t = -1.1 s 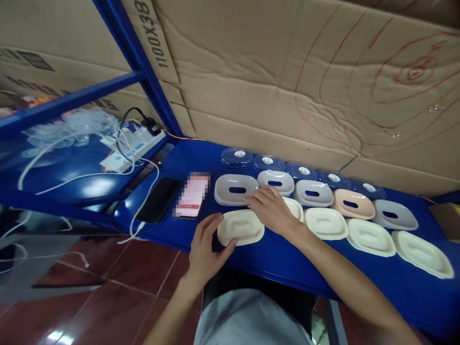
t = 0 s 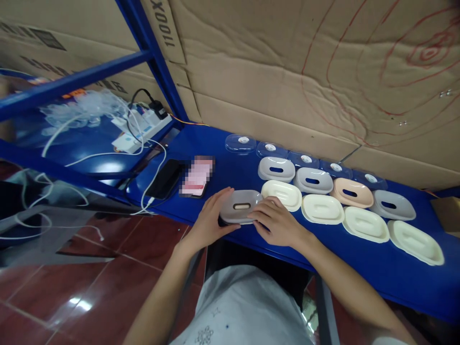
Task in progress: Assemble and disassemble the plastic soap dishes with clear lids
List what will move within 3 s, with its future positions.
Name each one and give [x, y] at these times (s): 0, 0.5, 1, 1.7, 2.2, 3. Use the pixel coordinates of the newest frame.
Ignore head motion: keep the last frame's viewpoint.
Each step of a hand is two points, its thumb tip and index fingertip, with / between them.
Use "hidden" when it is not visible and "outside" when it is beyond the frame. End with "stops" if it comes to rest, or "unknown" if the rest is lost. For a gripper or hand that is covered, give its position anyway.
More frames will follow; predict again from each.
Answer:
cream soap dish base: [241, 207] [242, 208] [243, 210] [244, 214] [248, 220] hidden
gray slotted soap dish tray: [240, 206] [241, 207] [243, 210] [242, 213] [246, 218] [248, 220]
clear lid with sticker: [241, 143] [241, 143] [240, 143] [235, 143] [263, 217] [250, 221]
left hand: [236, 223]/[234, 190] [238, 225]/[240, 196] [239, 226]/[237, 192] [239, 235]/[234, 189] [242, 241]/[236, 189] [245, 240]/[247, 199]
right hand: [255, 220]/[248, 219] [255, 221]/[248, 221] [242, 158]/[238, 148] [233, 158]/[237, 136] [261, 238]/[264, 204] [249, 243]/[248, 206]

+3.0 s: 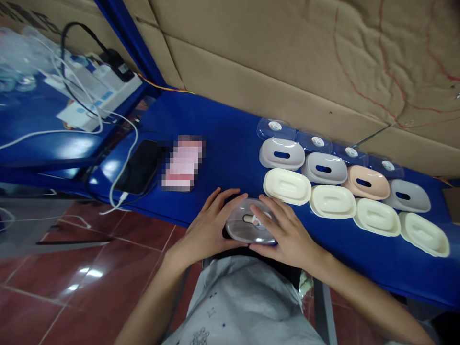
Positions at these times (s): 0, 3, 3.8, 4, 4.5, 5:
gray slotted soap dish tray: [250, 222] [226, 118] stops
clear lid with sticker: [252, 220] [228, 114] stops
cream soap dish base: [287, 187] [287, 187] [287, 187] [287, 188] [283, 202] [280, 211]
left hand: [246, 240]/[248, 194] [224, 129]/[216, 98] [285, 188]/[289, 179] [285, 193]/[287, 184] [281, 218]/[289, 197] [275, 224]/[285, 208]

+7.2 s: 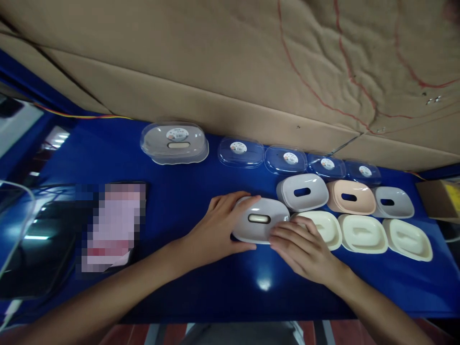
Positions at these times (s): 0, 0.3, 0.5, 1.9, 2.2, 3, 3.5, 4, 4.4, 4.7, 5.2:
gray slotted soap dish tray: [259, 219] [259, 219] [259, 218] [264, 229] [266, 232] [265, 233] [251, 191] [234, 151] stops
clear lid with sticker: [241, 151] [241, 151] [241, 151] [274, 231] [270, 231] [266, 231] [251, 187] [233, 145] stops
cream soap dish base: [323, 230] [323, 230] [323, 230] [323, 230] [323, 230] [323, 230] [323, 230] [317, 236] [307, 238] [292, 238] [276, 237]
left hand: [250, 247]/[260, 200] [250, 240]/[260, 203] [251, 241]/[261, 202] [257, 258]/[263, 197] [260, 258]/[266, 201] [256, 254]/[270, 215] [239, 205]/[249, 183] [227, 161]/[231, 138] [275, 263]/[290, 225] [270, 261]/[275, 235] [258, 255]/[267, 227]
right hand: [277, 245]/[269, 242] [274, 245]/[269, 240] [273, 228]/[267, 219] [281, 257]/[280, 224] [275, 259]/[274, 225] [270, 257]/[268, 225] [288, 244]/[285, 217] [315, 232]/[320, 245] [300, 249]/[301, 258] [313, 222]/[302, 209] [303, 221]/[299, 206]

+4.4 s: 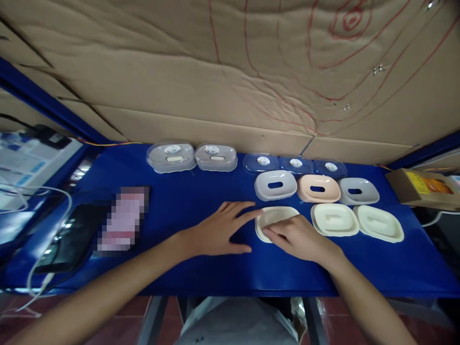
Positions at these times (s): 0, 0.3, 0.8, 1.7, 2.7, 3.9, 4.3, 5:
cream soap dish base: [277, 223] [268, 226] [253, 226] [245, 221] [251, 210] stops
gray slotted soap dish tray: [276, 185] [275, 184] [273, 192] [260, 205] [253, 211] stops
left hand: [250, 246]/[261, 212] [247, 246]/[252, 223] [238, 242]/[244, 217] [238, 227]/[239, 188] [236, 227]/[242, 193] stops
right hand: [267, 229]/[273, 241] [278, 207]/[269, 198] [274, 209]/[269, 196] [268, 222]/[266, 195] [261, 229]/[255, 197] [259, 231]/[257, 196] [258, 231]/[255, 198] [257, 231]/[253, 198]

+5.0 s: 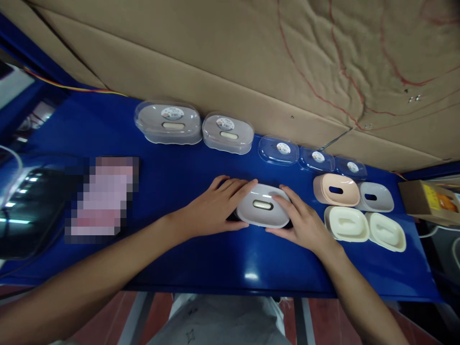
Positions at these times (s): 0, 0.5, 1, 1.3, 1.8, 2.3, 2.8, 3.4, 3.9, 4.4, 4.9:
cream soap dish base: [262, 205] [261, 205] [257, 203] [256, 214] [257, 217] [258, 215] hidden hidden hidden hidden hidden
gray slotted soap dish tray: [262, 205] [261, 204] [258, 203] [256, 214] [257, 217] [258, 215] [261, 212] [261, 210] [263, 205] [275, 166] [274, 149]
clear lid with sticker: [279, 150] [279, 150] [279, 150] [279, 172] [277, 180] [281, 199] [268, 214] [264, 211] [265, 204] [277, 163] [275, 143]
left hand: [248, 222]/[260, 183] [250, 224]/[260, 182] [240, 218]/[256, 181] [235, 227]/[259, 191] [238, 233]/[258, 194] [241, 230]/[259, 194] [249, 229]/[259, 187] [248, 228]/[261, 182] [250, 221]/[261, 182] [246, 215]/[260, 186] [245, 215]/[264, 195]
right hand: [268, 228]/[272, 193] [267, 229]/[273, 188] [281, 182]/[284, 162] [279, 192]/[286, 169] [277, 196]/[283, 175] [277, 219]/[290, 195] [269, 236]/[278, 211] [264, 232]/[271, 207] [267, 226]/[271, 200] [278, 183]/[286, 160] [284, 165]/[285, 140]

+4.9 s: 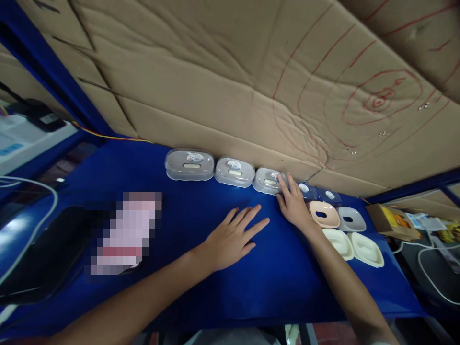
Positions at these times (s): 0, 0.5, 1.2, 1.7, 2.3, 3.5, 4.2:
cream soap dish base: [339, 243] [339, 243] [339, 243] [335, 242] [321, 239] [273, 235] [274, 228]
peach slotted soap dish tray: [324, 215] [317, 213] [317, 213] [315, 215] [310, 213] [294, 216] [269, 233]
left hand: [252, 241]/[268, 221] [251, 239]/[264, 222] [253, 238]/[260, 221] [253, 238]/[260, 224] [253, 239]/[260, 224] [256, 249]/[264, 222] [257, 247]/[263, 213]
right hand: [280, 195]/[279, 176] [324, 207]/[320, 197] [337, 215]/[330, 203] [333, 233]/[326, 212] [313, 227]/[321, 202] [294, 232]/[298, 206] [272, 254]/[270, 221]

